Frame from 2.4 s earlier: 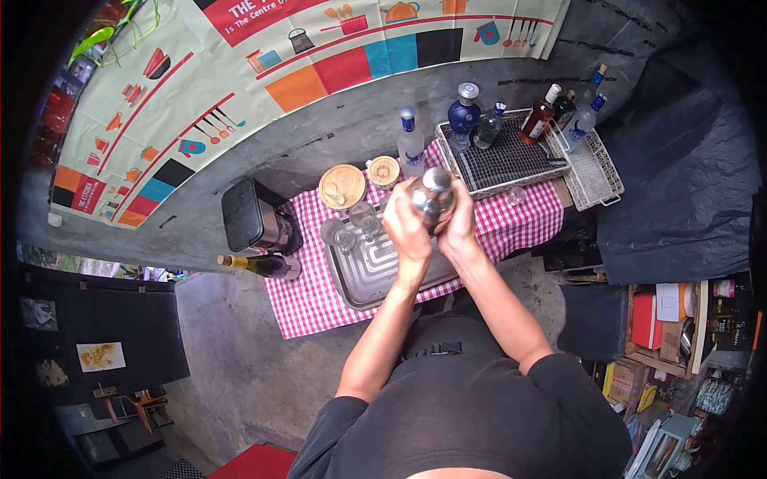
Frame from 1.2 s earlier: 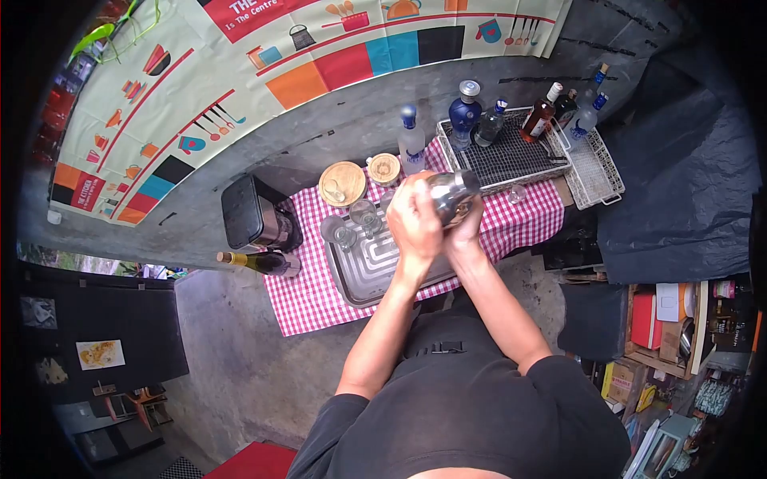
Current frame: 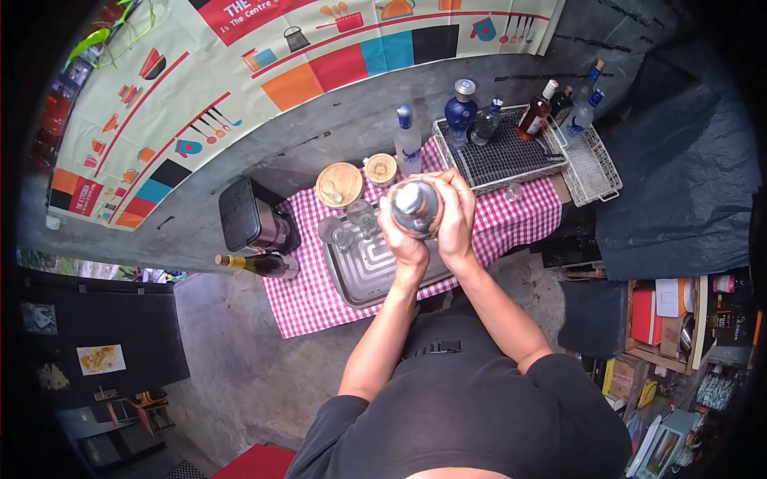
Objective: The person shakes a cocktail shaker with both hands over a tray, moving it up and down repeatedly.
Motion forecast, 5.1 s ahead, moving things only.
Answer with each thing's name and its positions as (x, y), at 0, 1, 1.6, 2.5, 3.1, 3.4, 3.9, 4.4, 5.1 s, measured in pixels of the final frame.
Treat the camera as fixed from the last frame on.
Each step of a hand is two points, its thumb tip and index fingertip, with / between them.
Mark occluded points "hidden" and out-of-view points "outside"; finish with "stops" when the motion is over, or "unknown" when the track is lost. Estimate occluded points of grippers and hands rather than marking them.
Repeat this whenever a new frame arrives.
stainless steel cocktail shaker: (415, 206) (424, 201) (441, 194) (437, 196) (410, 200) (432, 200) (412, 201) (407, 201) (446, 196)
left hand: (385, 200)/(404, 182) (394, 194)/(412, 180) (409, 181)/(421, 178) (403, 186)/(418, 180) (389, 197)/(407, 185) (398, 189)/(418, 179) (379, 197)/(396, 184) (379, 199)/(401, 185) (415, 185)/(422, 183)
right hand: (442, 180)/(428, 186) (454, 182)/(427, 179) (463, 185)/(430, 174) (462, 188)/(435, 181) (444, 184)/(421, 176) (457, 187)/(429, 181) (445, 183)/(418, 177) (439, 184)/(418, 176) (464, 187)/(435, 180)

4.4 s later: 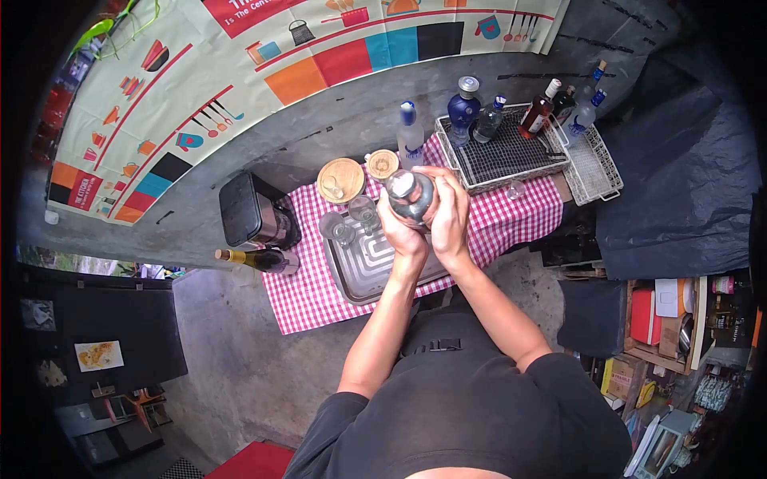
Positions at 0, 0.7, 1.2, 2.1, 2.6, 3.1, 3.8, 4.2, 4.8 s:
stainless steel cocktail shaker: (411, 195) (450, 191) (450, 191) (446, 187) (435, 187) (440, 188) (437, 192) (447, 191) (432, 192)
left hand: (383, 193)/(405, 180) (420, 179)/(427, 177) (418, 178)/(424, 175) (416, 178)/(423, 172) (403, 180)/(420, 173) (406, 181)/(423, 174) (408, 181)/(420, 173) (414, 178)/(423, 178) (404, 183)/(417, 176)
right hand: (444, 178)/(423, 171) (468, 183)/(440, 175) (465, 182)/(438, 175) (468, 178)/(439, 173) (459, 173)/(434, 172) (467, 174)/(439, 167) (464, 177)/(437, 171) (461, 181)/(439, 179) (462, 175)/(435, 173)

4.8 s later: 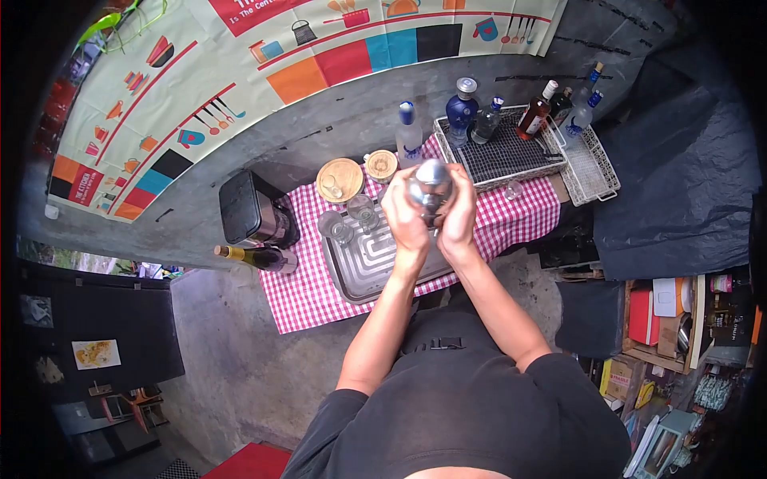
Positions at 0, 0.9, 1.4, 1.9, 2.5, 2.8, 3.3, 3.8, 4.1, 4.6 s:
stainless steel cocktail shaker: (430, 188) (444, 189) (431, 191) (423, 194) (429, 192) (410, 196) (416, 193) (411, 196) (444, 191) (437, 194)
left hand: (402, 179)/(415, 172) (418, 175)/(425, 177) (400, 179)/(421, 173) (387, 185)/(405, 174) (395, 185)/(415, 177) (383, 193)/(406, 179) (384, 188)/(410, 179) (381, 190)/(406, 177) (410, 177)/(425, 176) (406, 181)/(423, 179)
right hand: (459, 171)/(433, 169) (469, 179)/(440, 172) (460, 173)/(433, 169) (454, 176)/(433, 175) (455, 175)/(433, 177) (444, 177)/(427, 178) (451, 175)/(428, 177) (445, 173)/(427, 173) (461, 178)/(440, 177) (462, 180)/(438, 179)

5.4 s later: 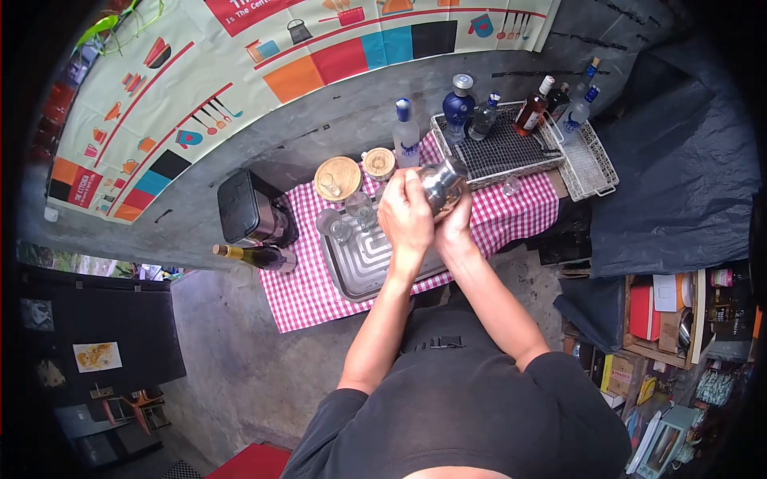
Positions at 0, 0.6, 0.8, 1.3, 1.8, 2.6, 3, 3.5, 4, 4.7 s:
stainless steel cocktail shaker: (441, 187) (430, 190) (422, 189) (427, 185) (440, 183) (416, 187) (413, 186) (405, 188) (423, 184) (437, 181)
left hand: (405, 176)/(416, 172) (398, 175)/(417, 172) (386, 181)/(409, 173) (395, 178)/(412, 173) (408, 172)/(418, 169) (387, 177)/(409, 167) (384, 182)/(408, 171) (380, 182)/(402, 169) (390, 172)/(413, 164) (409, 165)/(421, 165)
right hand: (457, 177)/(432, 175) (458, 173)/(436, 173) (452, 171)/(431, 171) (452, 169)/(435, 171) (457, 172)/(435, 172) (442, 166)/(430, 174) (441, 165)/(429, 172) (433, 168)/(422, 172) (449, 163)/(434, 166) (454, 163)/(436, 166)

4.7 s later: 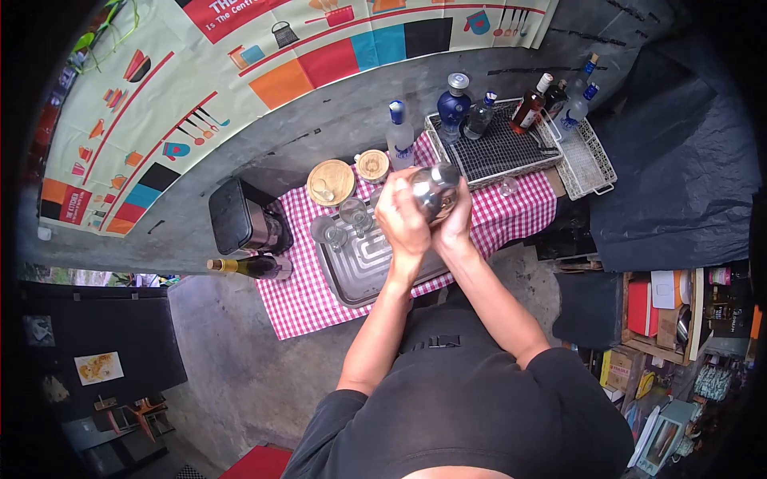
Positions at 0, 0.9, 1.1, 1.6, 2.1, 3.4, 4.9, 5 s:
stainless steel cocktail shaker: (434, 193) (432, 191) (407, 196) (415, 197) (434, 194) (435, 195) (418, 205) (417, 205)
left hand: (405, 179)/(417, 176) (398, 180)/(412, 174) (376, 191)/(399, 179) (385, 191)/(403, 175) (399, 185)/(413, 179) (402, 190)/(415, 183) (390, 199)/(418, 189) (383, 201)/(410, 190)

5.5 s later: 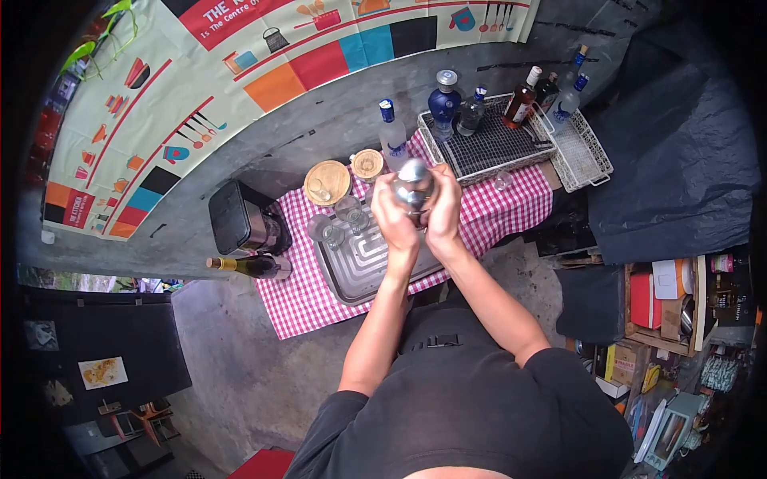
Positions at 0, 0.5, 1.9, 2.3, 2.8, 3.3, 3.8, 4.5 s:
left hand: (378, 183)/(404, 178) (393, 177)/(403, 175) (378, 183)/(399, 178) (391, 179)/(402, 176) (380, 186)/(399, 178) (373, 193)/(398, 181) (373, 192)/(398, 183) (383, 177)/(399, 170)

